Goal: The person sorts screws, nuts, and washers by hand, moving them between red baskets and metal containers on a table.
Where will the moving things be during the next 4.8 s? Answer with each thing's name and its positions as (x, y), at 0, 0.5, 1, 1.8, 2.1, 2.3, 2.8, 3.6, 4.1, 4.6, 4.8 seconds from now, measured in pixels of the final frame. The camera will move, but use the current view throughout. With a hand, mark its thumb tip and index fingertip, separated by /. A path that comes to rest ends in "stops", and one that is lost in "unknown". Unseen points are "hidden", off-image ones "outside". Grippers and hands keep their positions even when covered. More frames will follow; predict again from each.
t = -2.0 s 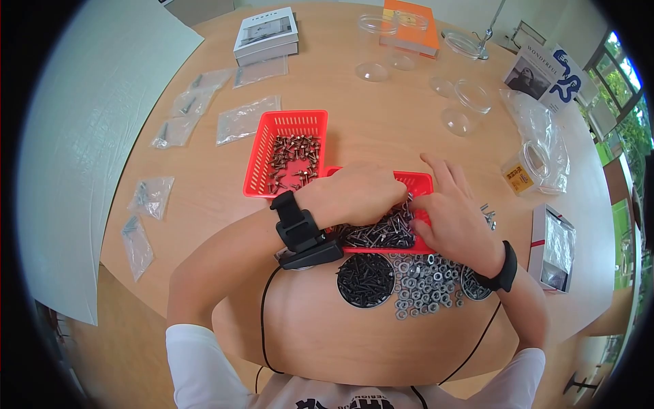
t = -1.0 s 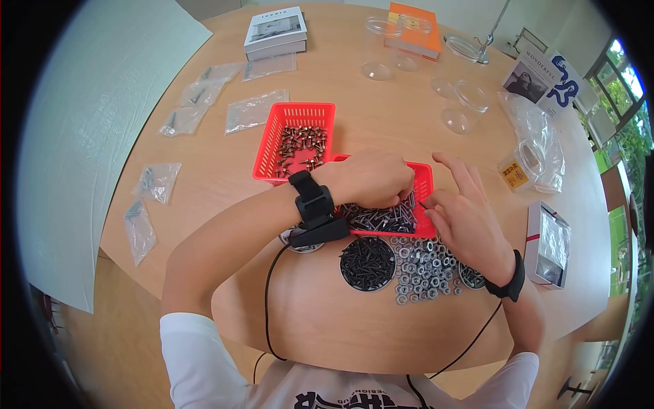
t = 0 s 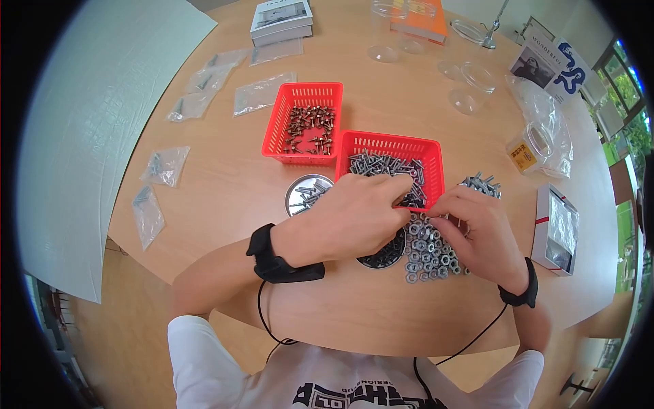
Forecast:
left hand: (394, 224)/(388, 218) (394, 173)/(397, 169) (403, 169)/(408, 166) (400, 168)/(396, 163) (385, 169)/(383, 165) (381, 171)/(381, 167) (385, 165)/(382, 158) (382, 157)/(379, 151) (377, 177)/(380, 171) (356, 181)/(360, 182) (348, 186)/(348, 188)
right hand: (438, 222)/(436, 215) (447, 178)/(445, 169) (435, 177)/(436, 170) (434, 177)/(435, 173) (426, 198)/(422, 197) (420, 203)/(413, 197) (409, 196)/(404, 198) (405, 202)/(403, 196) stops

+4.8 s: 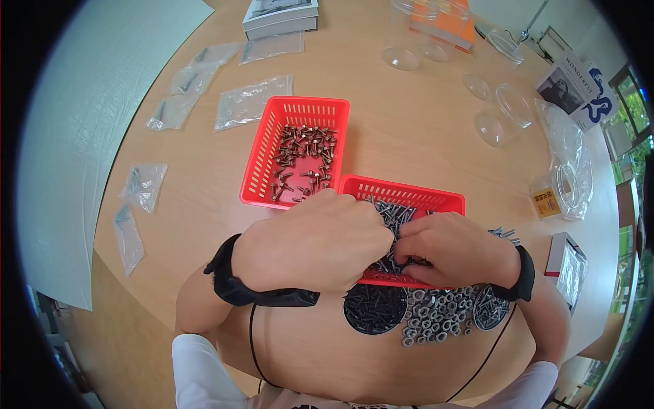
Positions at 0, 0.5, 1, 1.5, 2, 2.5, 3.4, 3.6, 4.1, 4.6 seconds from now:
left hand: (346, 253)/(346, 253) (353, 245)/(347, 245) (349, 245)/(349, 244) (344, 246)/(351, 242) (359, 313)/(367, 305) (331, 318)/(353, 314) (341, 314)/(351, 303) (334, 313)/(344, 305) (342, 271)/(359, 263) (374, 262)/(397, 254)
right hand: (413, 271)/(409, 263) (408, 267)/(408, 258) (409, 264)/(412, 257) (427, 279)/(429, 269) (422, 339)/(426, 330) (389, 327)/(394, 317) (388, 326)/(384, 317) (390, 331)/(384, 319) (444, 285)/(439, 273) (425, 264)/(421, 258)

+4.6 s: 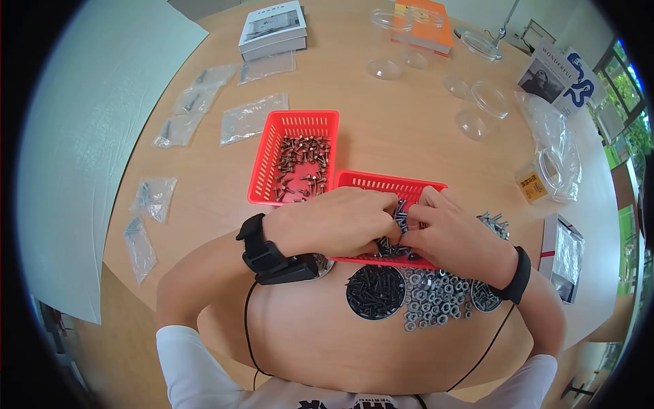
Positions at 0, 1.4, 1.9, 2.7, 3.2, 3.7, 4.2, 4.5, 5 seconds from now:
left hand: (370, 249)/(390, 240) (364, 240)/(372, 233) (356, 245)/(368, 236) (373, 240)/(383, 231) (374, 286)/(382, 279) (372, 283)/(369, 280) (362, 277)/(362, 268) (359, 273)/(359, 265) (345, 233)/(351, 213)
right hand: (417, 248)/(412, 242) (413, 248)/(407, 247) (409, 240)/(407, 230) (424, 254)/(430, 242) (425, 300)/(425, 290) (405, 298)/(410, 291) (379, 300)/(381, 291) (379, 304)/(382, 293) (435, 252)/(439, 246)

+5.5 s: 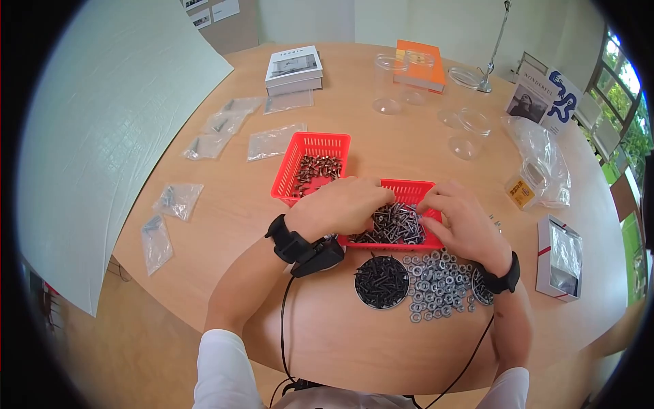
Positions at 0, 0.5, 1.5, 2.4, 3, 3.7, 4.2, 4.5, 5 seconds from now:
left hand: (368, 225)/(384, 203) (362, 199)/(371, 179) (353, 175)/(355, 174) (376, 237)/(380, 237) (400, 239)/(414, 236) (398, 233)/(397, 230) (382, 241)/(380, 244) (380, 236)/(382, 236) (388, 238)/(400, 236)
right hand: (424, 222)/(424, 211) (394, 224)/(384, 205) (435, 188)/(443, 184) (434, 192)/(443, 186) (439, 190)/(442, 184) (441, 187)/(444, 185) (434, 193)/(443, 186) (438, 188)/(441, 184) (434, 193)/(442, 188)

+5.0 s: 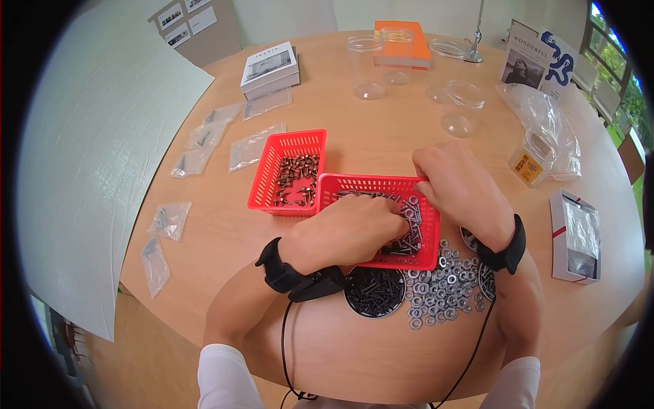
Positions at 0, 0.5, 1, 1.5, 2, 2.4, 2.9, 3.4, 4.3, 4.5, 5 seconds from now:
left hand: (375, 240)/(389, 235) (385, 242)/(404, 244) (391, 244)/(399, 246) (386, 245)/(401, 246) (388, 240)/(393, 233) (374, 285)/(372, 278) (369, 288)/(377, 280) (374, 241)/(383, 233) (366, 249)/(373, 249) (366, 254)/(368, 250) (367, 257)/(374, 251)

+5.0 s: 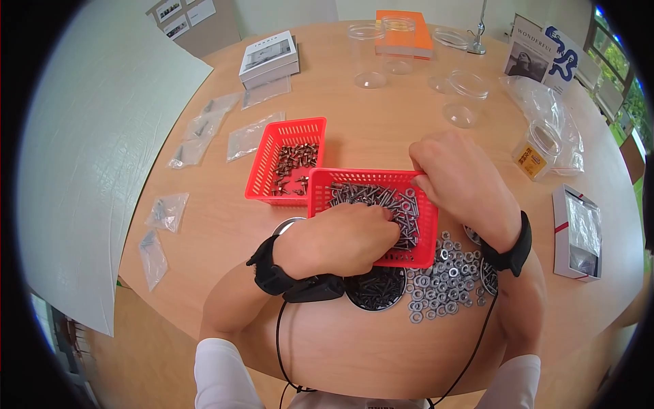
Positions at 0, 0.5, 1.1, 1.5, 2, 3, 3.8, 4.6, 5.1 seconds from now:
red basket of silver screws and mixed hardware: (373, 217) (373, 217) (371, 216) (370, 216) (371, 216) (371, 216) (371, 215) (374, 208) (366, 205)
left hand: (367, 249)/(374, 243) (376, 241)/(371, 240) (367, 235)/(361, 231) (371, 266)/(366, 260) (364, 233)/(363, 233) (358, 241)/(369, 241) (367, 250)/(365, 245) (364, 227)/(368, 222) (337, 200)/(342, 181)
right hand: (422, 178)/(430, 169) (422, 177)/(429, 168) (421, 177)/(428, 169) (420, 177)/(429, 170) (421, 177)/(429, 170) (422, 178)/(430, 169) (422, 176)/(430, 169) (418, 175)/(427, 168) (397, 208)/(396, 187)

